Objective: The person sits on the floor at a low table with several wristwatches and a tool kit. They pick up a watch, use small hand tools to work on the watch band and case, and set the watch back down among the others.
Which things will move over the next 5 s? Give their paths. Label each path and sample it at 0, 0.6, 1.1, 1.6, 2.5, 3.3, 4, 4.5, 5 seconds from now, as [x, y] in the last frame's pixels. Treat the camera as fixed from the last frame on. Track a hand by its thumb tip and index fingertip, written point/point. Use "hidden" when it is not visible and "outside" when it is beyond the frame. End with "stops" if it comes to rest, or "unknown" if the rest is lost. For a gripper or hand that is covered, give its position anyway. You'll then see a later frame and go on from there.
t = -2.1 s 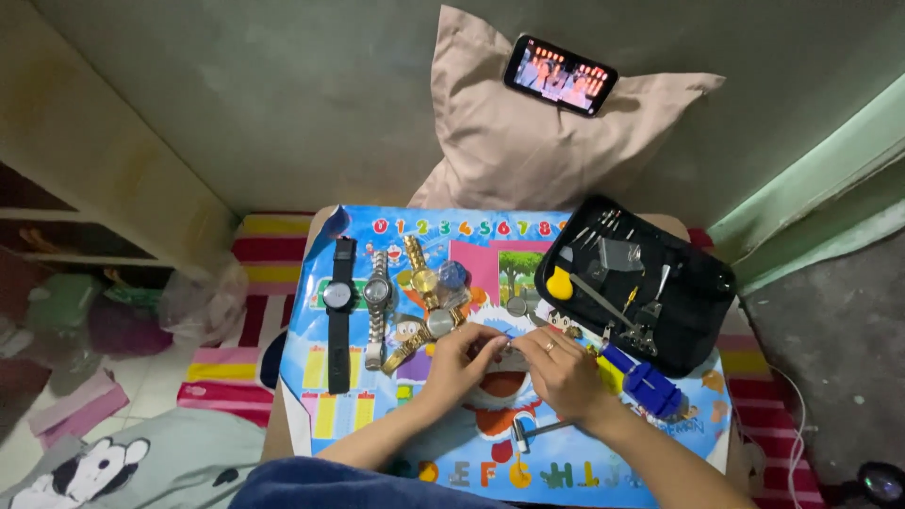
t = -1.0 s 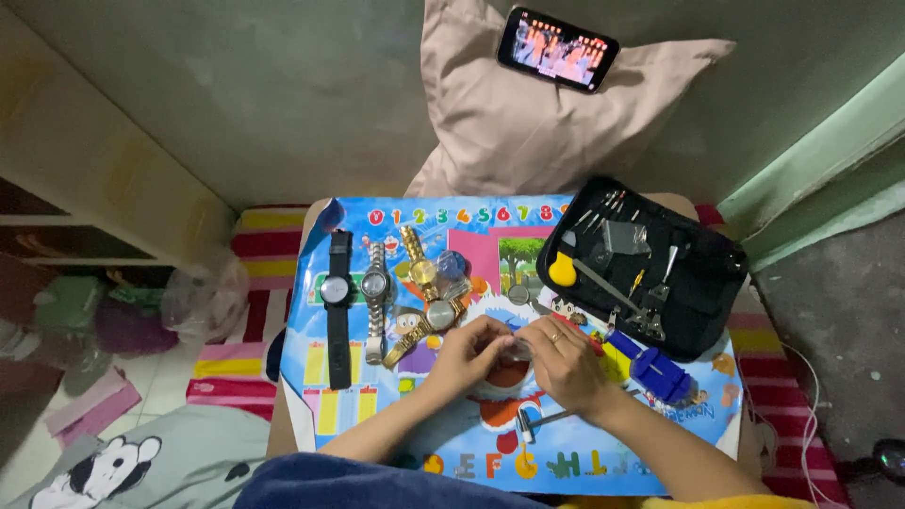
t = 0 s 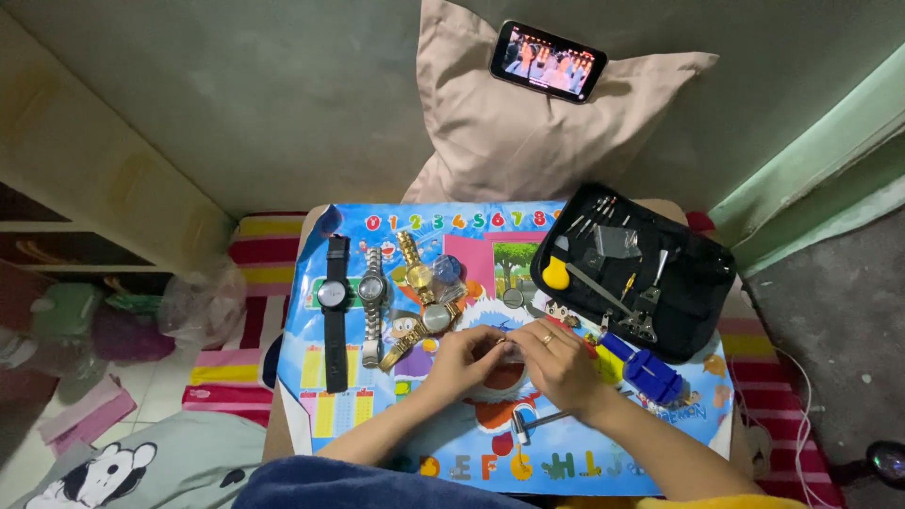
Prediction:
right hand: [520, 336]/[507, 336] [531, 332]/[512, 330] [534, 339]/[509, 335] [526, 339]/[517, 326] [526, 343]/[517, 332] [517, 354]/[507, 343] [512, 349]/[506, 349] stops

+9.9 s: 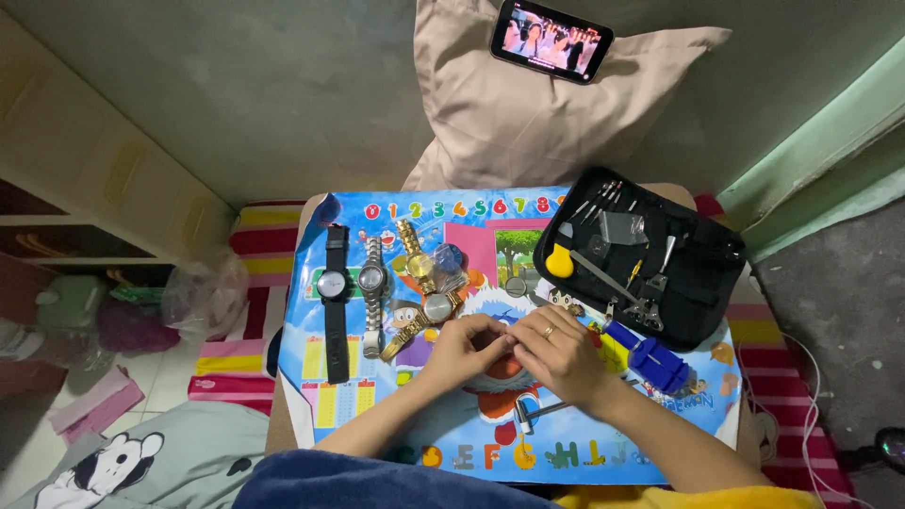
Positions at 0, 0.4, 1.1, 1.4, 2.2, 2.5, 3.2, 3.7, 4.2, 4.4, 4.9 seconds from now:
metal tweezers: [602, 277] [602, 277] [584, 261] [588, 262] [592, 260] [599, 259] [599, 257] [611, 255] [608, 271] stops
left hand: [510, 342]/[509, 337] [505, 342]/[503, 338] [502, 339]/[502, 332] [501, 343]/[501, 335] [502, 344]/[498, 335] [502, 344]/[497, 334] [501, 344]/[498, 336] [503, 345]/[500, 337] [501, 346]/[491, 340] [501, 346]/[490, 340] [493, 339]/[487, 327]
right hand: [510, 335]/[507, 336] [511, 336]/[508, 334] [576, 287]/[579, 269] [577, 288]/[584, 279] [584, 283]/[590, 270] [588, 283]/[593, 268] [583, 288]/[580, 279] [585, 283]/[588, 275] [580, 419]/[570, 397] [582, 406]/[568, 402] [544, 416]/[534, 404]

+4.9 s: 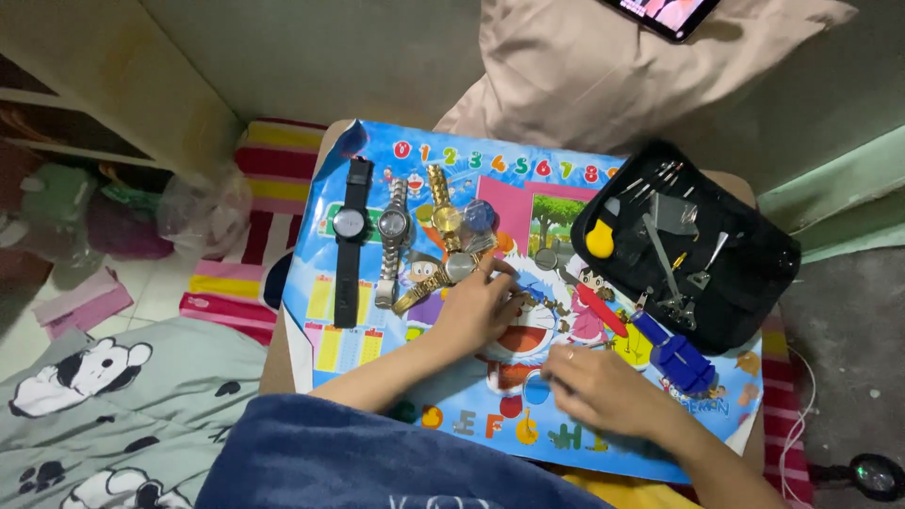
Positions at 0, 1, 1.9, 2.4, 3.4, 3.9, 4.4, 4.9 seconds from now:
small watchmaker's hammer: [553, 370] [559, 294] [543, 298] [543, 299] [545, 298] [604, 258] [636, 238] [639, 245]
left hand: [514, 304]/[511, 290] [508, 294]/[508, 287] [508, 292]/[508, 288] [508, 292]/[509, 285] [513, 292]/[510, 283] [512, 283]/[508, 276] [515, 284]/[508, 280] [516, 292]/[514, 279]
right hand: [557, 390]/[549, 377] [584, 308]/[574, 299] [573, 307]/[564, 302] [567, 311]/[560, 302] [576, 312]/[566, 299] [624, 285]/[626, 277] [655, 271]/[651, 263] [581, 304]/[585, 301]

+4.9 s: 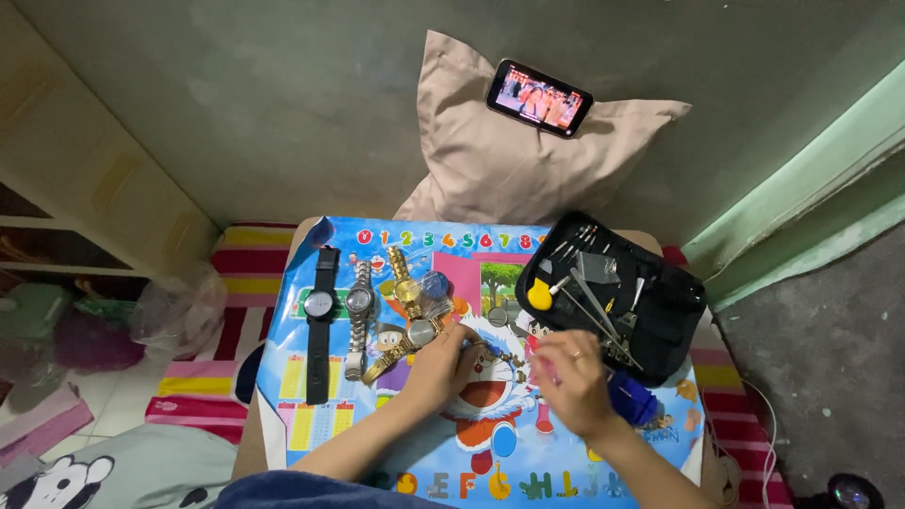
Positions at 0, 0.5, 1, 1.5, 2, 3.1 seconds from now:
right hand: [534, 356]/[536, 352] [495, 402]/[500, 402] [497, 405]/[500, 405] [499, 407]/[502, 408] [500, 414]/[503, 414] [519, 442]/[515, 435]

